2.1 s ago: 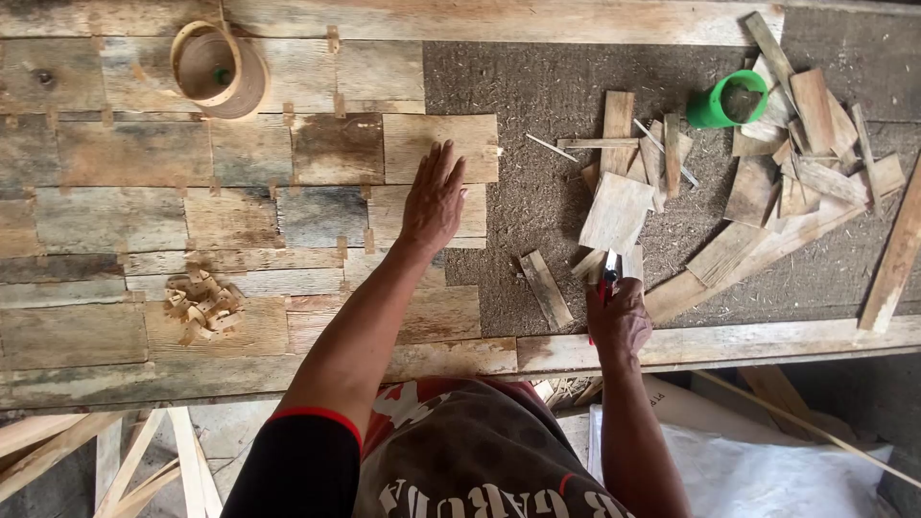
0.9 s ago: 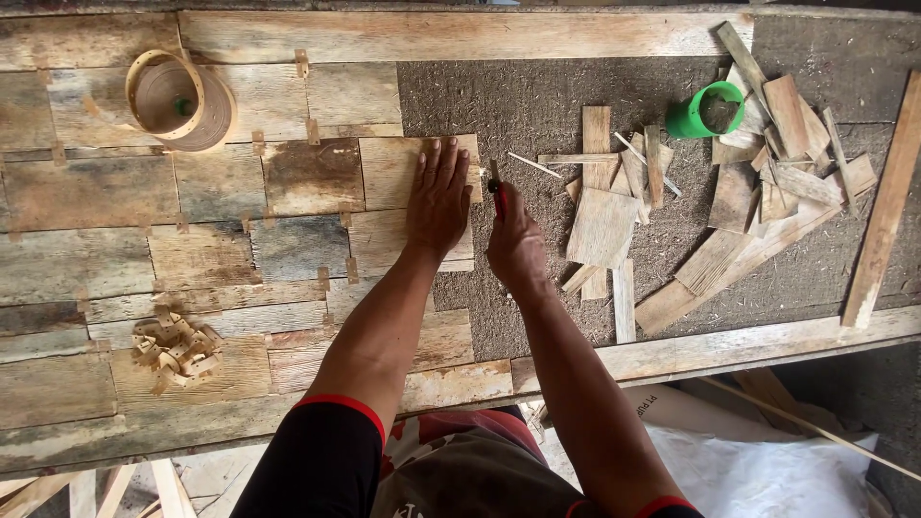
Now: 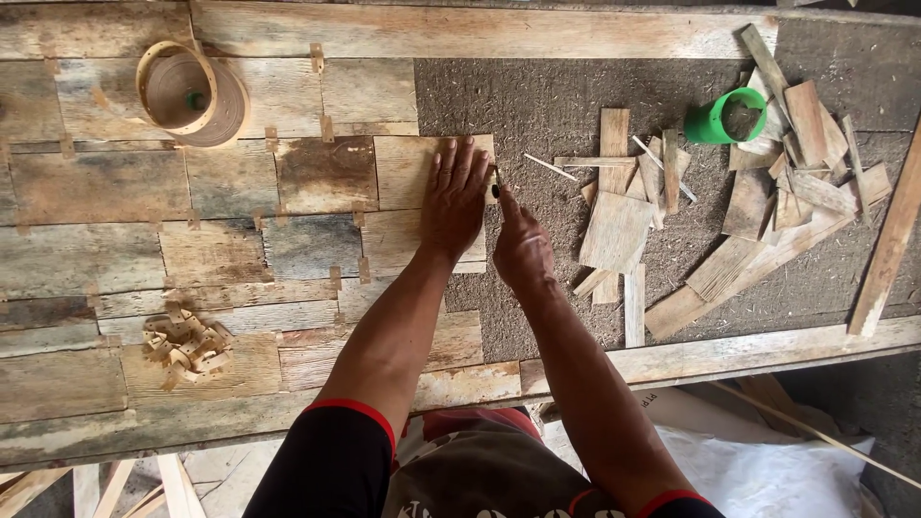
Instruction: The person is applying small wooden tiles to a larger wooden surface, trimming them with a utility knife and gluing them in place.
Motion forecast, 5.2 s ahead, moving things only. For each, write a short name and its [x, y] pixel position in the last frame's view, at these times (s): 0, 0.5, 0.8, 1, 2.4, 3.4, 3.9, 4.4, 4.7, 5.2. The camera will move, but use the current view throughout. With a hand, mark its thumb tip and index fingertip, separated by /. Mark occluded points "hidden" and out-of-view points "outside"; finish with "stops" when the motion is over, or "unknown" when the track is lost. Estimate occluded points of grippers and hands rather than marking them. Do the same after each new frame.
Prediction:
red utility knife: [497, 191] [496, 210] [508, 204] [502, 185] [570, 257] [589, 276] stops
green cup with sponge: [728, 118] [728, 118] [728, 118] [728, 118] [728, 118] [728, 118] [724, 105] [699, 110] [579, 177] [557, 191]
left hand: [473, 183]/[485, 152] [486, 185]/[478, 152] [483, 183]/[481, 148] [481, 180]/[482, 148] [483, 181]/[468, 139] [494, 270]/[468, 228] [422, 428]/[386, 408] [396, 417]/[356, 413] [288, 385]/[282, 383] [190, 333]/[184, 347]
right hand: [520, 235]/[507, 183] [514, 242]/[503, 200] [524, 225]/[510, 200] [518, 210]/[506, 175] [569, 281]/[590, 249] [654, 231]/[704, 209] [700, 117]/[795, 54] [689, 131]/[773, 54] [565, 207]/[607, 121] [533, 224]/[595, 147]

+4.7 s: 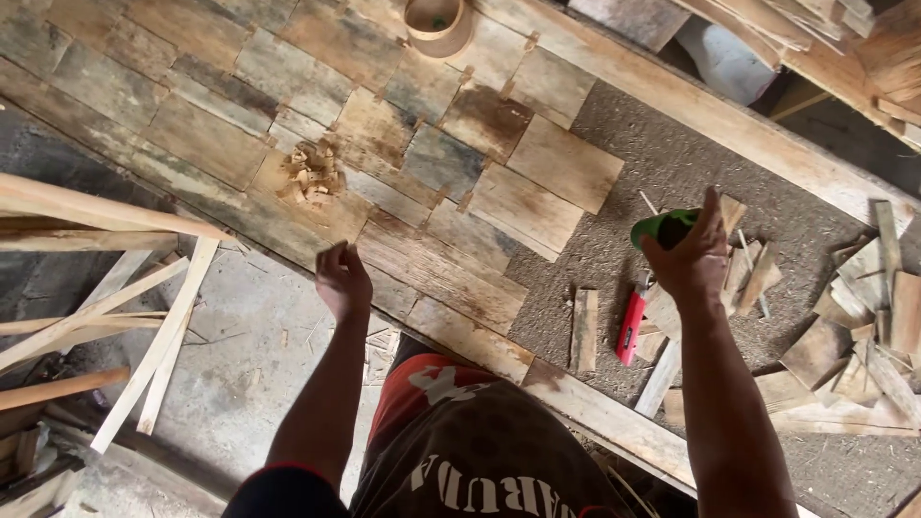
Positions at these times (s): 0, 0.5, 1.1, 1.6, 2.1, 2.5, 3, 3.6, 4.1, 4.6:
green cup with sponge: [666, 230] [638, 235] [646, 239] stops
small brown tape strip: hidden hidden hidden [312, 191] [486, 267] [567, 278] [628, 257] [640, 253] [647, 260] [653, 252]
left hand: [350, 247]/[347, 245] [312, 174]/[299, 182] [301, 176]/[293, 178] [310, 185]/[301, 188] [479, 274]/[479, 274] [561, 277]/[555, 277] [624, 257]/[620, 255] [643, 249]/[597, 233] [650, 248]/[597, 237] [642, 234]/[632, 212]
right hand: [642, 243]/[716, 188] [607, 245]/[694, 206] [585, 298]/[655, 292] [540, 301]/[591, 287] [482, 277]/[485, 261] [572, 285]/[572, 281] [633, 263]/[636, 262] [652, 260]/[683, 257] [664, 270]/[689, 269] [669, 261]/[696, 256]

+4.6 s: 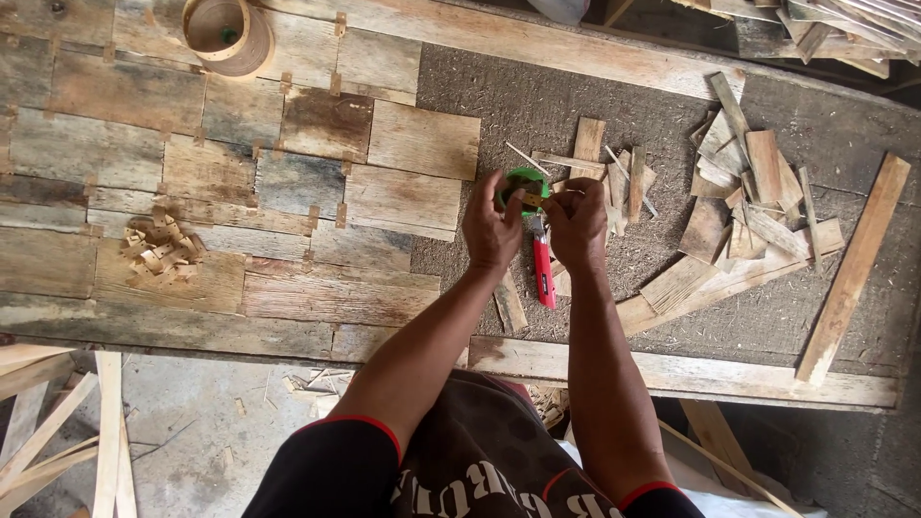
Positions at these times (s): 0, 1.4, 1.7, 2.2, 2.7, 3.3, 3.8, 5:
small brown tape strip: [532, 200] [524, 196] [520, 196] [441, 230] [391, 193] [370, 172] stops
left hand: [516, 187]/[498, 170] [513, 185]/[513, 172] [504, 196]/[497, 171] [432, 234]/[411, 214] [369, 225]/[356, 211] [371, 220]/[370, 203] stops
right hand: [550, 202]/[570, 188] [545, 229]/[526, 192] [549, 216]/[548, 189] [455, 229]/[458, 228] [397, 187]/[401, 189] [375, 160]/[379, 161] [373, 159]/[379, 161] [380, 151]/[396, 148]

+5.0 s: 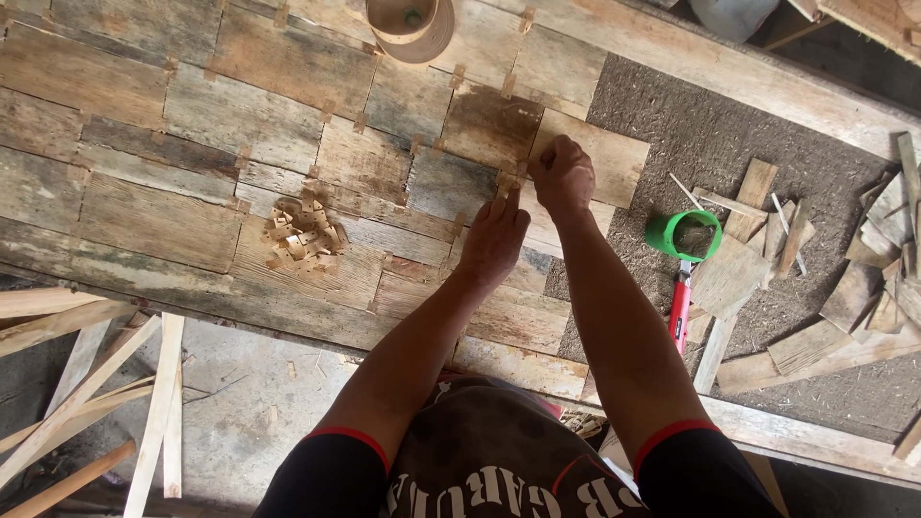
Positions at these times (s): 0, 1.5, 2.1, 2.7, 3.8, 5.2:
left hand: [514, 229]/[513, 222] [506, 256]/[499, 228] [397, 301]/[387, 288] [357, 370]/[348, 360] [384, 338]/[388, 339] [310, 246]/[308, 247]
right hand: [528, 160]/[547, 160] [516, 191]/[544, 158] [569, 235]/[572, 245] [577, 90]/[549, 94] [580, 310]/[573, 302] [570, 350]/[569, 333]

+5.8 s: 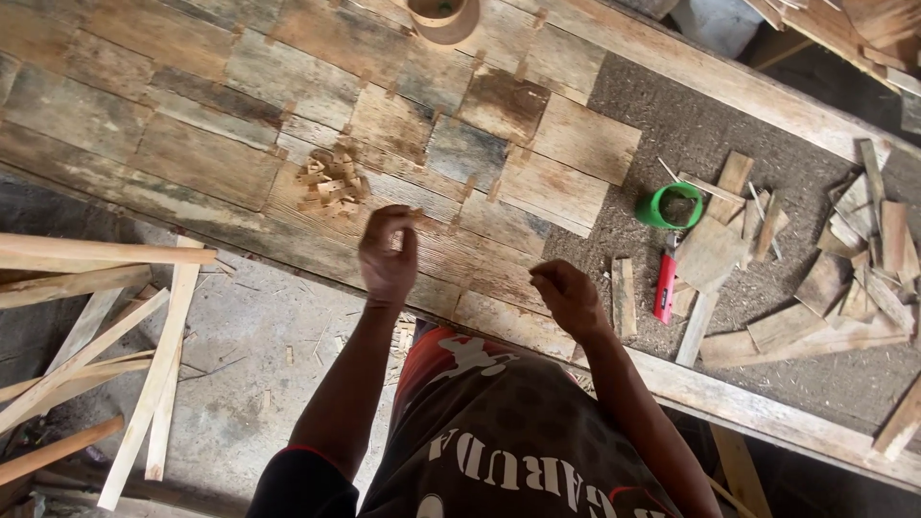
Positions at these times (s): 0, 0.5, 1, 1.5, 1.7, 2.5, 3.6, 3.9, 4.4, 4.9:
small brown tape strip: [424, 222] [565, 241] [619, 241] [667, 219] [666, 211] [656, 216] [672, 216] [672, 216] [653, 213] [654, 204]
left hand: [406, 219]/[409, 220] [555, 253]/[558, 243] [611, 237]/[610, 234] [654, 218]/[668, 201] [656, 214]/[681, 183] [657, 205]/[607, 206] [665, 206]/[671, 192] [660, 200]/[669, 188] [645, 203]/[648, 186] [637, 205]/[634, 183]
right hand: [536, 281]/[533, 274] [567, 244]/[562, 240] [632, 246]/[626, 235] [672, 224]/[686, 221] [673, 220]/[690, 210] [675, 219]/[697, 213] [687, 217]/[707, 209] [702, 215]/[712, 203] [657, 213]/[670, 214] [693, 206]/[696, 204]

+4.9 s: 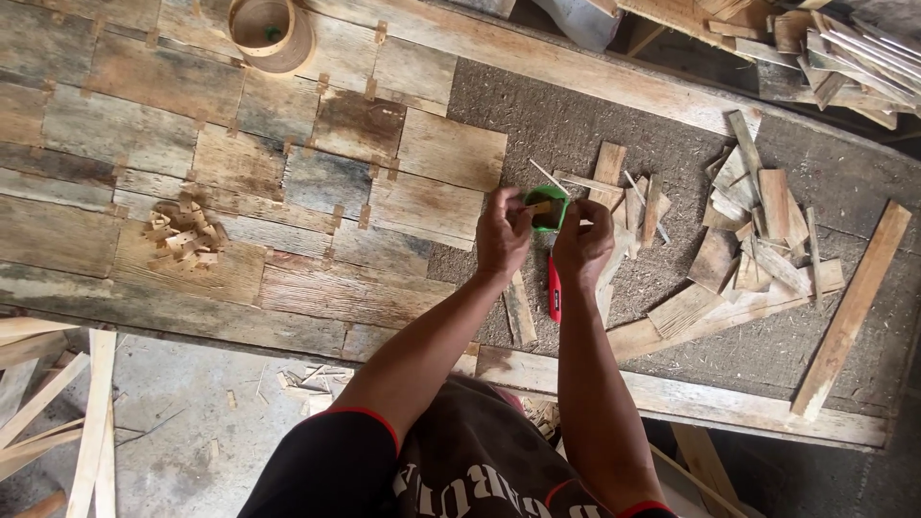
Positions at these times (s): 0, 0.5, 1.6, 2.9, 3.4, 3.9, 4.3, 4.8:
small brown tape strip: [541, 209] [450, 183] [408, 101] [408, 105] [408, 99] stops
left hand: [526, 211]/[517, 191] [445, 187]/[427, 177] [415, 156]/[407, 126] [413, 149]/[412, 112] [412, 149]/[410, 112] [416, 149]/[406, 112] [421, 151]/[406, 111] [391, 136]/[395, 107]
right hand: [574, 207]/[579, 204] [458, 182]/[462, 181] [411, 92]/[417, 95] [409, 96]/[414, 95] [409, 90]/[423, 88] [403, 90]/[424, 88] [404, 86]/[427, 91] [406, 98]/[426, 79]

